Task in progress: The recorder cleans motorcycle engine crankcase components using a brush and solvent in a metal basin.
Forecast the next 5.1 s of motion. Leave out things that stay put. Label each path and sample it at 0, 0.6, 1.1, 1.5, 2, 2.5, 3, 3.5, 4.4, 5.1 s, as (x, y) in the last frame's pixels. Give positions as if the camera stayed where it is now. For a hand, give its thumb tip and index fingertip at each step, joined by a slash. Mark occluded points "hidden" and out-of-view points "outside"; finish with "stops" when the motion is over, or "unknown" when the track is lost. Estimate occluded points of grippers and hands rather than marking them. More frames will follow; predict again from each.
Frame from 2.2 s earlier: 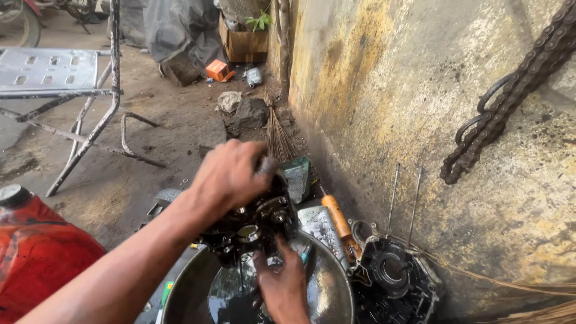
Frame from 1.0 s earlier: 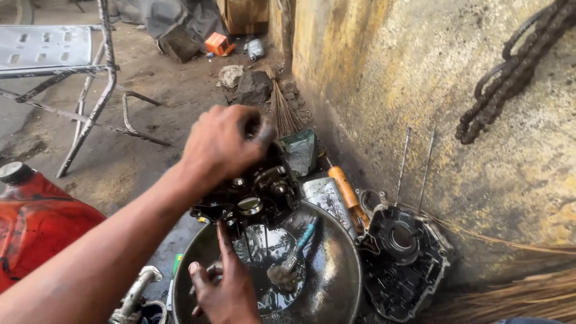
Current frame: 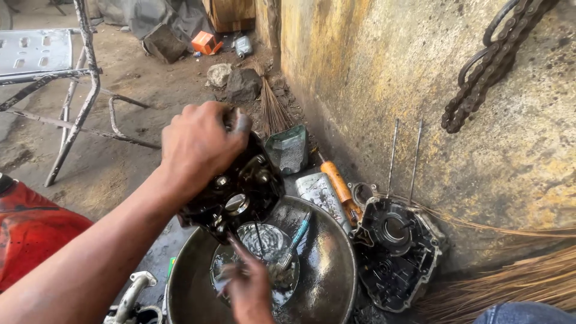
oily black crankcase half: (232, 187) (220, 184) (221, 190) (223, 191) (223, 189) (224, 189) (240, 188) (246, 185) (234, 185) (229, 182)
small metal scraping tool: (230, 274) (244, 282) (208, 274) (201, 274) (210, 266) (223, 256) (244, 239) (233, 233) (262, 232) (245, 236)
left hand: (247, 118)/(226, 121) (237, 115)/(205, 127) (240, 127)/(209, 125) (245, 129)/(213, 128) (242, 124)/(211, 135) (250, 125)/(219, 132) (275, 124)/(242, 138) (273, 124)/(237, 129) (267, 118)/(235, 129) (248, 120)/(220, 115)
right hand: (224, 259)/(230, 231) (240, 284)/(249, 273) (204, 276)/(230, 235) (199, 277)/(227, 245) (209, 263)/(227, 235) (211, 270)/(231, 232) (229, 252)/(251, 226) (231, 252)/(233, 237) (248, 254)/(256, 240) (229, 266)/(238, 253)

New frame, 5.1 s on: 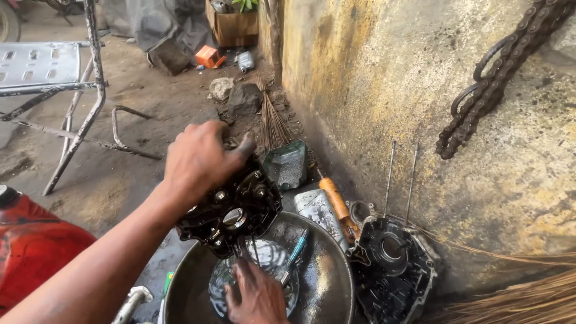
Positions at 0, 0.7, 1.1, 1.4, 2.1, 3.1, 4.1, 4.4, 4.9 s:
oily black crankcase half: (229, 202) (217, 209) (215, 218) (206, 216) (219, 229) (231, 189) (241, 220) (227, 227) (219, 230)
teal-handled paintbrush: (291, 267) (291, 267) (291, 267) (291, 267) (291, 267) (291, 267) (308, 264) (314, 263) (317, 217)
small metal scraping tool: (243, 255) (248, 257) (284, 237) hidden hidden hidden hidden hidden hidden
left hand: (249, 143)/(222, 136) (236, 144)/(197, 151) (237, 158)/(183, 144) (229, 164)/(198, 149) (242, 165)/(237, 169) (241, 197)/(244, 115) (245, 215)/(243, 152) (246, 222)/(249, 167) (241, 221)/(245, 184)
right hand: (226, 286)/(236, 273) (244, 283)/(243, 268) (282, 240)/(279, 219) (309, 272)/(294, 240) (300, 287)/(285, 233) unknown

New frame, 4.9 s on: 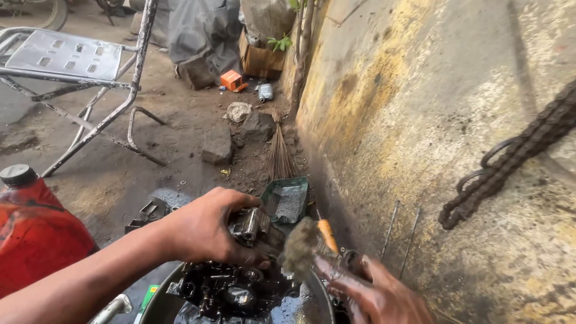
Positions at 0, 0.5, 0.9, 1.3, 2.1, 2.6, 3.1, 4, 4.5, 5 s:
oily black crankcase half: (236, 268) (240, 269) (256, 275) (280, 269) (273, 293) (259, 282) (264, 276) (279, 278) (272, 271) (271, 272)
teal-handled paintbrush: (320, 268) (305, 256) (341, 266) (340, 255) (366, 258) (327, 266) (325, 286) (340, 259) (353, 294) (351, 274)
left hand: (262, 265)/(266, 225) (267, 263)/(276, 211) (283, 257)/(284, 222) (291, 244)/(287, 205) (262, 315)/(293, 274) (257, 205)/(254, 245) (288, 213)/(277, 234) (294, 209)/(284, 221) (295, 209)/(266, 230) (282, 216)/(265, 230)
right hand: (354, 293)/(334, 268) (335, 291)/(306, 260) (347, 289)/(326, 255) (350, 272)/(351, 259) (386, 300)/(370, 263) (339, 317)/(335, 264) (319, 295)/(308, 263) (335, 302)/(321, 270) (340, 323)/(318, 295) (367, 320)/(339, 277)

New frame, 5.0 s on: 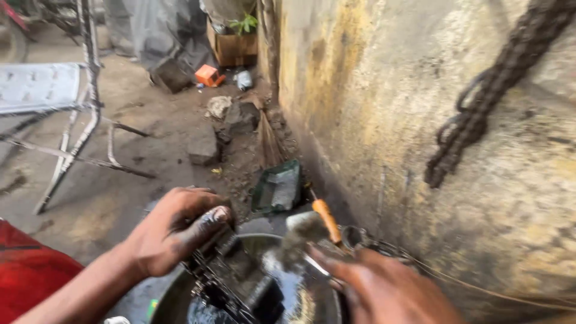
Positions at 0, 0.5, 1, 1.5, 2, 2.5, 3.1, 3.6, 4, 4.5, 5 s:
oily black crankcase half: (229, 274) (236, 279) (231, 269) (251, 262) (189, 252) (171, 241) (188, 244) (197, 254) (183, 252) (194, 250) (188, 263)
teal-handled paintbrush: (313, 258) (304, 279) (302, 275) (327, 274) (301, 284) outside (248, 276) (250, 239) (243, 254) (254, 274) (233, 260)
left hand: (226, 211)/(221, 230) (238, 266)/(237, 236) (235, 217)/(230, 222) (265, 214)/(266, 198) (187, 189)/(176, 204) (160, 184)/(150, 203) (194, 174)/(187, 177) (203, 185)/(198, 186) (204, 186)/(200, 183) (209, 186)/(203, 187) (210, 192)/(201, 197)
right hand: (357, 300)/(320, 260) (342, 309)/(312, 273) (326, 309)/(301, 275) (370, 306)/(340, 271) (329, 305)/(316, 294) outside (273, 317)/(260, 284) (269, 288)/(260, 255) (283, 295)/(265, 258) (259, 285)/(235, 258) (256, 300)/(235, 270)

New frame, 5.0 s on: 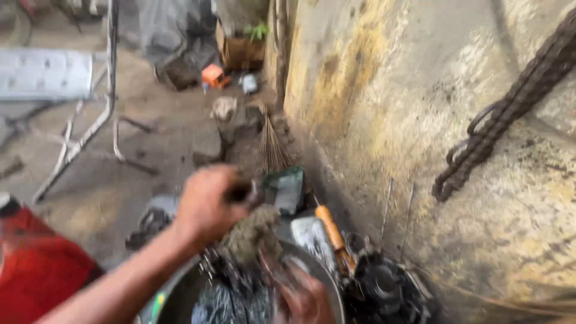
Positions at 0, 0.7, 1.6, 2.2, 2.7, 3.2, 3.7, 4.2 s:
oily black crankcase half: (229, 252) (213, 237) (225, 246) (232, 253) (228, 226) (275, 237) (283, 257) (300, 258)
teal-handled paintbrush: (265, 252) (271, 285) (291, 266) (303, 240) (331, 214) (332, 221) (315, 236) (359, 234)
left hand: (252, 187)/(241, 191) (220, 178)/(213, 173) (245, 180)/(234, 175) (251, 191)/(240, 191) (244, 200)/(229, 182) (273, 247)/(264, 206) (262, 262)/(281, 204) (266, 263)/(280, 231)
right hand: (286, 290)/(268, 262) (282, 313)/(269, 280) (317, 278)/(302, 250) (323, 278)/(309, 247) (346, 239)/(334, 204) (352, 244)/(341, 203) (346, 261)/(328, 224) (386, 263)/(362, 232)

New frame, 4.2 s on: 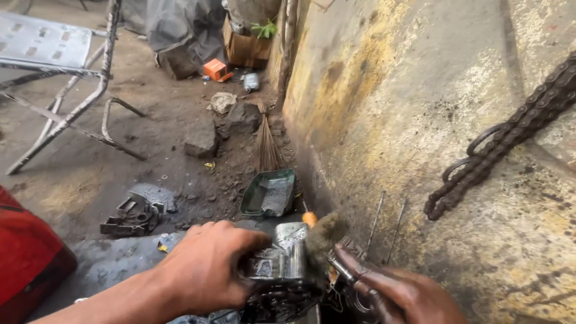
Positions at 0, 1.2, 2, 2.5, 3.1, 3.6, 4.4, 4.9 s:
oily black crankcase half: (279, 279) (238, 275) (220, 241) (222, 226) (188, 263) (232, 258) (153, 261) (159, 263)
teal-handled paintbrush: (344, 258) (298, 269) (249, 238) (252, 240) (226, 292) (248, 265) (279, 226) (253, 229)
left hand: (242, 281)/(262, 246) (229, 250)/(255, 210) (240, 206)/(236, 205) (229, 201)/(224, 196) (223, 214)/(225, 174) (231, 270)/(246, 214) (161, 235)/(185, 194) (176, 236)/(189, 194)
right hand: (368, 293)/(347, 257) (304, 313)/(303, 269) (263, 279)/(255, 269) (252, 277)/(250, 253) outside/(252, 321) unknown

